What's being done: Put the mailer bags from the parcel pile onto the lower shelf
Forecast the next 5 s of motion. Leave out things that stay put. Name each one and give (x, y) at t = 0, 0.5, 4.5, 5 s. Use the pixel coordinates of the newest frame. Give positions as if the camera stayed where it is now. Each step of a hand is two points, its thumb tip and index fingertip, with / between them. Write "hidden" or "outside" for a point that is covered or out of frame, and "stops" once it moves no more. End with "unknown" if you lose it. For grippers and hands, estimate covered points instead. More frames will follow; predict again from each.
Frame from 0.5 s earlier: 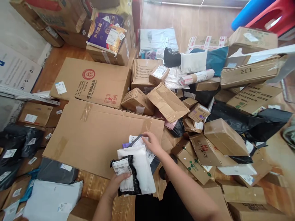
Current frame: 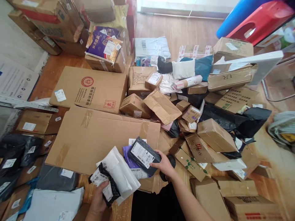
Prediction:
bunch of black and white mailer bags: (135, 172) (135, 171) hidden (136, 153)
purple mailer bag: (130, 157) (130, 157) hidden (120, 148)
dark gray mailer with white label: (144, 156) (134, 147) hidden hidden
small flat white envelope: hidden hidden (154, 128) (147, 128)
right hand: (151, 164)/(152, 152) (133, 152)/(132, 145) (160, 146)/(153, 137) (145, 140)/(142, 134)

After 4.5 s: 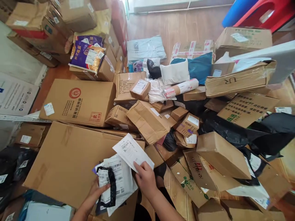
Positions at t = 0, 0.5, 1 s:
small flat white envelope: (132, 152) (128, 149) (125, 153)
right hand: (141, 173)/(133, 162) (127, 162)/(125, 154) (107, 181)/(115, 164)

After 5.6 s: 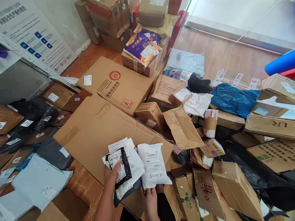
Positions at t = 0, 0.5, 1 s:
bunch of black and white mailer bags: (124, 167) (117, 170) (120, 190)
left hand: (118, 160)/(113, 159) (113, 166)/(109, 162) (116, 196)/(113, 187)

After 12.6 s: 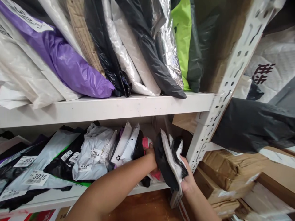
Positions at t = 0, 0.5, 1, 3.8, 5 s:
bunch of black and white mailer bags: (171, 160) (167, 155) (167, 162) (164, 154) (167, 156)
right hand: (177, 156)/(171, 161) (169, 149)/(163, 152) (170, 156)/(169, 156) (158, 170)/(167, 153) (171, 153)/(169, 150)

